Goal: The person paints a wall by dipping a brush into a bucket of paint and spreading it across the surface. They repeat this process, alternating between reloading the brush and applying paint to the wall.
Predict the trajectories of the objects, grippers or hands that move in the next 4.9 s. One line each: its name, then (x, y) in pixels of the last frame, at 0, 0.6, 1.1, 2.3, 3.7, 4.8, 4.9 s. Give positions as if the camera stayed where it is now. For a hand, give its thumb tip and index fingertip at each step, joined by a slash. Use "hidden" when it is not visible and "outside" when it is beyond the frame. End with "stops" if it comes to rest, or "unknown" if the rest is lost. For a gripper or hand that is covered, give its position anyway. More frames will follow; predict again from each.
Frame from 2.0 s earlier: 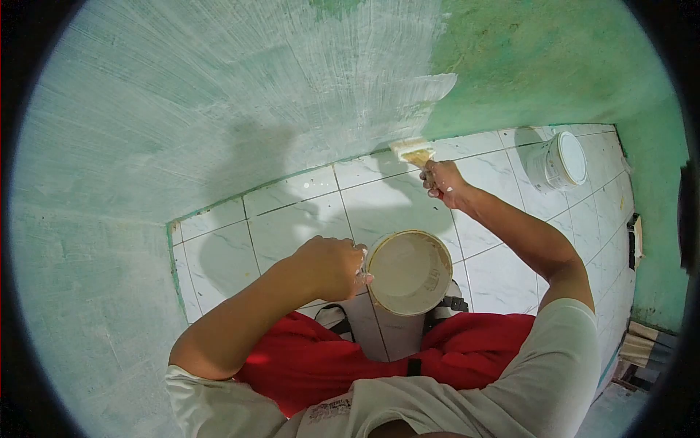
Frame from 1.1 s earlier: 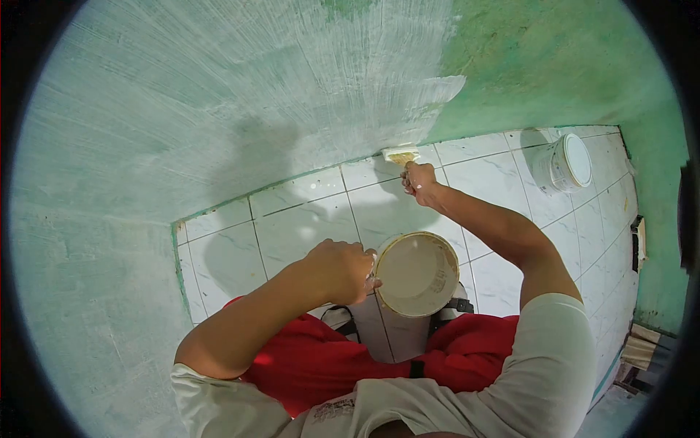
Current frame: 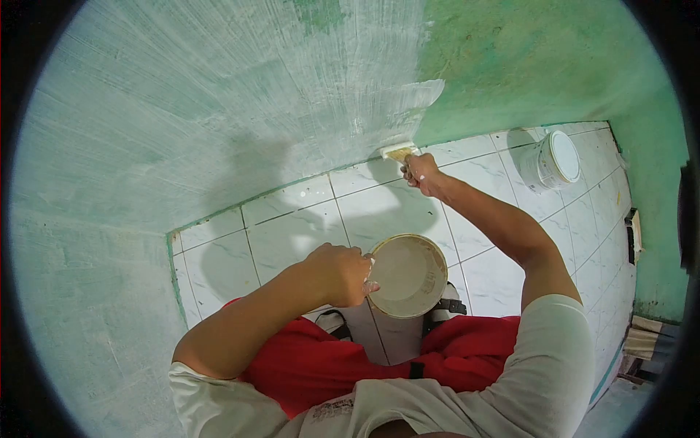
wide paintbrush: (402, 155) (435, 114) (425, 166) (429, 141) (437, 138) (438, 141) (439, 128)
left hand: (374, 288)/(358, 270) (388, 286)/(371, 268) (385, 286)/(370, 267) (380, 286)/(370, 269) (385, 282)/(369, 269) (386, 289)/(370, 271) (386, 288)/(370, 270)
right hand: (404, 160)/(403, 164) (448, 124)/(448, 127) (431, 177)/(439, 179) (432, 156)/(438, 161) (440, 150)/(442, 158) (444, 153)/(446, 159) (444, 142)/(446, 149)

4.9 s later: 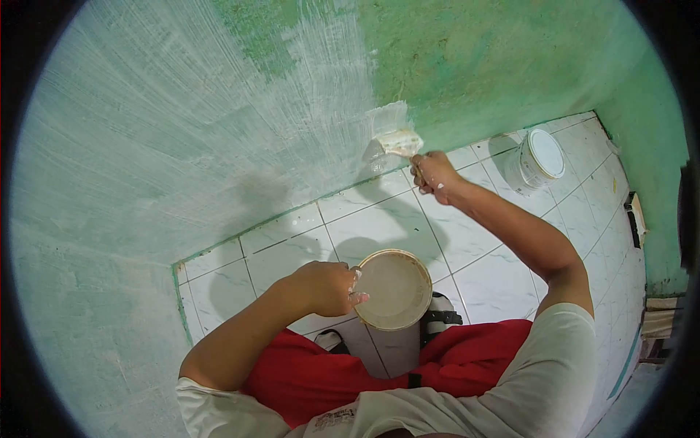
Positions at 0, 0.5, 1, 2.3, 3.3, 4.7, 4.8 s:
wide paintbrush: (405, 147) (474, 3) (397, 66) outside (412, 153) (366, 79) (366, 99)
left hand: (363, 298)/(350, 284) (364, 298)/(351, 288) (363, 302)/(352, 285) (364, 305)/(353, 291) (362, 305)/(350, 287) (357, 308)/(342, 292) (357, 311)/(340, 296)
right hand: (411, 159)/(414, 165) (500, 28)/(499, 42) (404, 86)/(411, 99) outside (423, 162)/(423, 178) (372, 99)/(368, 114) (373, 123)/(369, 137)

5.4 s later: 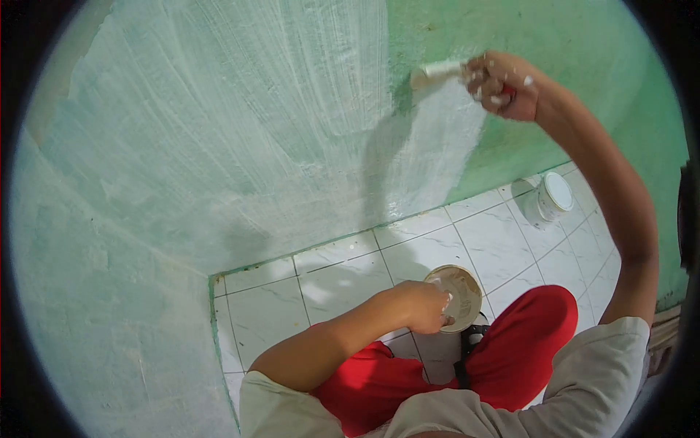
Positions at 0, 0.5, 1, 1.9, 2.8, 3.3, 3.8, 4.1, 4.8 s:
wide paintbrush: (446, 72) (430, 64) (429, 136) (450, 297) (443, 293) (438, 295) (461, 288) (477, 281) (474, 267)
left hand: (447, 323)/(435, 307) (435, 339)/(430, 317) (443, 350)/(440, 328) (442, 335)/(433, 320) (449, 332)/(444, 316) (450, 339)/(444, 319) (458, 345)/(450, 324) (460, 341)/(449, 322) (465, 345)/(452, 328)
right hand: (463, 71)/(466, 72) (443, 84)/(438, 105) (445, 150)/(448, 172) (465, 307)/(458, 298) (457, 305)/(454, 302) (455, 303)/(460, 302) (478, 282)/(483, 288) (496, 276)/(502, 287) (497, 264)/(498, 275)

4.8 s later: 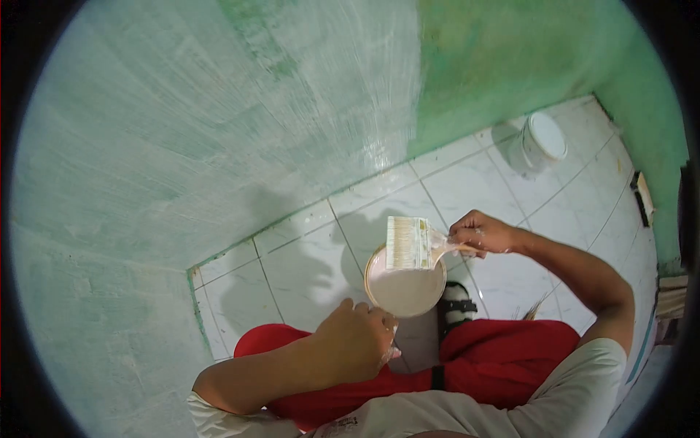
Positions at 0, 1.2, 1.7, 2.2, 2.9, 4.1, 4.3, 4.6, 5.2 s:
wide paintbrush: (423, 244) (285, 32) (323, 136) hidden (264, 12) hidden outside (246, 32) hidden
left hand: (396, 353)/(383, 329) (346, 365)/(332, 345) (360, 373)/(343, 350) (359, 368)/(347, 348) (360, 369)/(350, 349) (361, 378)/(347, 351) (360, 380)/(345, 353) (358, 376)/(344, 351) (357, 375)/(342, 348)
right hand: (453, 239)/(458, 254) (297, 60)/(295, 82) (334, 157)/(331, 173) unknown

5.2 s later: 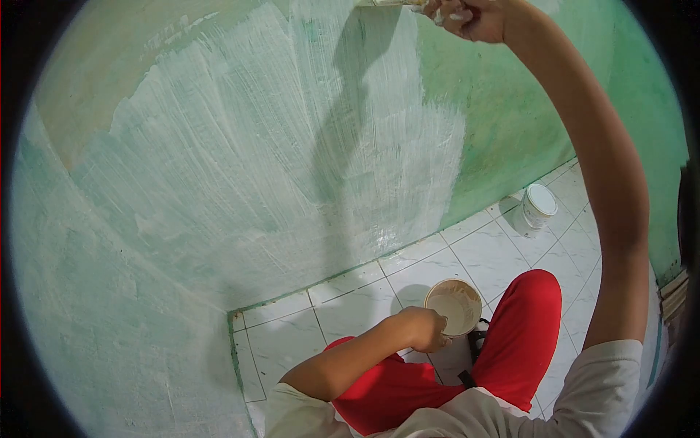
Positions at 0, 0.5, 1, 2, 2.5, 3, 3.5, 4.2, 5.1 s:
wide paintbrush: (400, 2) (391, 97) (334, 55) (341, 73) (379, 48) (349, 9) (357, 110) (319, 18) (445, 118)
left hand: (447, 344)/(430, 334) (447, 347)/(431, 336) (446, 344)/(432, 332) (443, 343)/(430, 331) (442, 345)/(430, 332) (443, 346)/(431, 331) (438, 346)/(425, 334) (440, 344)/(427, 331) (458, 329)/(441, 322)
right hand: outside/(425, 3) (404, 117)/(403, 131) (347, 27)/(344, 34) (350, 99)/(352, 109) (395, 50)/(392, 56) (375, 17)/(368, 19) (372, 122)/(370, 132) outside (456, 132)/(454, 144)

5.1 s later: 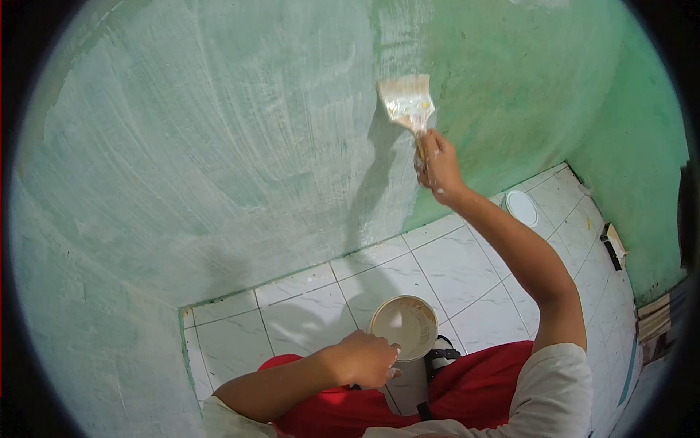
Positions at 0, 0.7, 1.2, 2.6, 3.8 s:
wide paintbrush: (411, 111) (421, 324) (398, 325) (407, 316) (429, 310)
left hand: (398, 375)/(382, 361) (413, 359)/(393, 348) (403, 356)/(380, 350) (397, 353)/(378, 345) (407, 347)/(388, 336)
right hand: (424, 130)/(420, 145) (436, 322)/(430, 314) (413, 330)/(411, 329) (425, 316)/(425, 312) (448, 298)/(448, 301)

